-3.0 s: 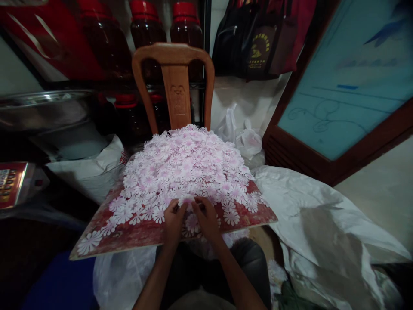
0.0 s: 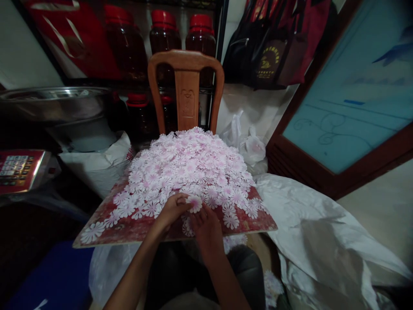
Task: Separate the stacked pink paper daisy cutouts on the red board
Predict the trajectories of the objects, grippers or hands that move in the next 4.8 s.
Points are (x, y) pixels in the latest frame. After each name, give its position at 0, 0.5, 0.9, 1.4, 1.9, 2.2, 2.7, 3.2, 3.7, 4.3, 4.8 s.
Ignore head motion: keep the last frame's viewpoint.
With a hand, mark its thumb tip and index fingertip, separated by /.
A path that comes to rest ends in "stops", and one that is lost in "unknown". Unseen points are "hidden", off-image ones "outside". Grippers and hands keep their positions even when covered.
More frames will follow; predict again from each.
small stack of pink paper daisy cutouts: (194, 204) (195, 203) (196, 203) (194, 203) (190, 204) (186, 205) (185, 201) (187, 203) (186, 204) stops
left hand: (195, 205)/(191, 200) (196, 203)/(193, 200) (197, 200)/(193, 197) (183, 197)/(182, 197) (187, 204)/(183, 198) (184, 204)/(179, 197) (180, 201)/(180, 197) (190, 206)/(189, 204) (188, 205)/(188, 205) (187, 204)/(185, 206) (186, 202)/(184, 206)
right hand: (207, 211)/(204, 204) (207, 208)/(203, 202) (207, 207)/(204, 203) (208, 212)/(207, 202) (207, 207)/(206, 201) (191, 212)/(193, 200) (193, 205)/(190, 200) (191, 206)/(192, 207) (190, 206)/(193, 202) (193, 204)/(194, 204) (201, 196)/(201, 190)

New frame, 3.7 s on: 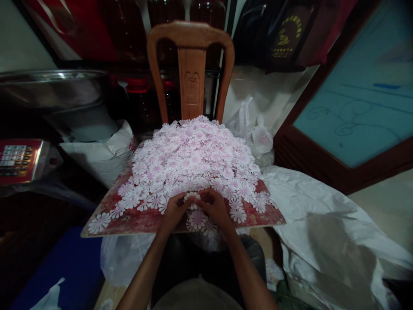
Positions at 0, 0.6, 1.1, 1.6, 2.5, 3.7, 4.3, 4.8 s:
right hand: (196, 200)/(199, 196) (200, 197)/(200, 198) (207, 190)/(207, 183) (195, 202)/(197, 200) (197, 201)/(199, 201) (197, 202)/(199, 198) (215, 190)/(217, 187) (195, 202)/(198, 199)

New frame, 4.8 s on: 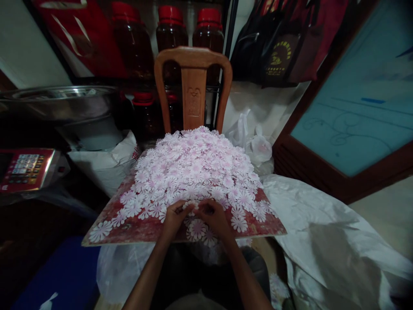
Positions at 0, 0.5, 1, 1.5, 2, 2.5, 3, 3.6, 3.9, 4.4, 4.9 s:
small stack of pink paper daisy cutouts: (191, 205) (193, 203) (192, 203) (192, 204) (192, 205) (194, 203) (202, 198) (203, 198) (203, 198) (203, 195) (204, 194)
left hand: (193, 206)/(191, 208) (195, 207)/(192, 207) (194, 206)/(186, 212) (195, 206)/(187, 211) (194, 205)/(187, 210) (195, 203)/(189, 208) (203, 199)/(198, 203) (203, 196)/(200, 201) (202, 196)/(200, 200) (203, 193)/(198, 199) (200, 190)/(198, 197)
right hand: (196, 211)/(199, 207) (200, 207)/(201, 208) (201, 206)/(201, 206) (202, 205)/(202, 204) (211, 199)/(211, 200) (212, 198)/(210, 197) (215, 197)/(211, 193) stops

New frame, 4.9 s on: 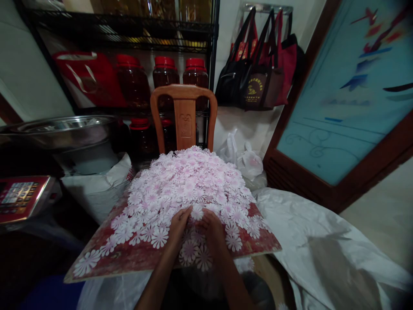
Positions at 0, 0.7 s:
right hand: (206, 214)/(204, 210) (210, 213)/(211, 204)

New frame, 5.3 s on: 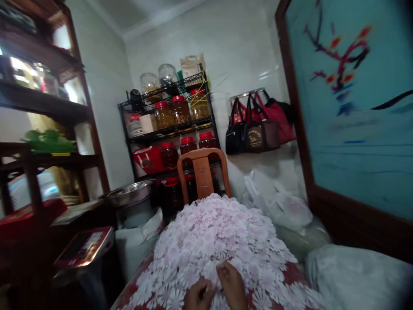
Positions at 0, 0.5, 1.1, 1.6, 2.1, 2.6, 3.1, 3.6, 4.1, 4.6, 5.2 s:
small stack of pink paper daisy cutouts: (213, 276) (211, 277) (209, 277) (209, 280) (204, 281) (204, 278) stops
left hand: (218, 281)/(213, 291) (216, 227)/(214, 225) (208, 284)/(211, 289) (203, 285)/(206, 282) (192, 284)/(197, 277) (196, 280)/(200, 276) (201, 286)/(204, 275) (202, 280)/(203, 276) (199, 277)/(203, 275) stops

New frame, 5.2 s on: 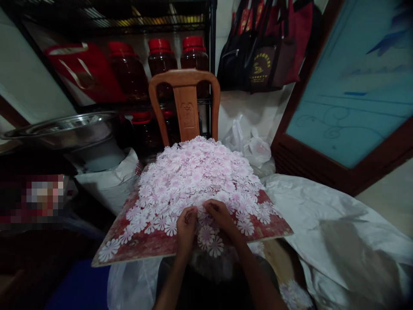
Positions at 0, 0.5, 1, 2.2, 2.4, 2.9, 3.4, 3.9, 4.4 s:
left hand: (197, 210)/(196, 209) (197, 210)/(197, 209) (201, 211)/(199, 210) (201, 212)/(199, 216) (200, 212)/(200, 216) (201, 213)/(202, 213) (196, 210)/(189, 201) (128, 244)/(77, 248) (153, 229)/(122, 217)
right hand: (205, 204)/(205, 211) (206, 205)/(204, 210) (206, 204)/(206, 209) (206, 203)/(203, 208) (207, 204)/(204, 209) (207, 204)/(205, 207) (210, 216)/(228, 196) (239, 224)/(279, 210) (238, 207)/(257, 195)

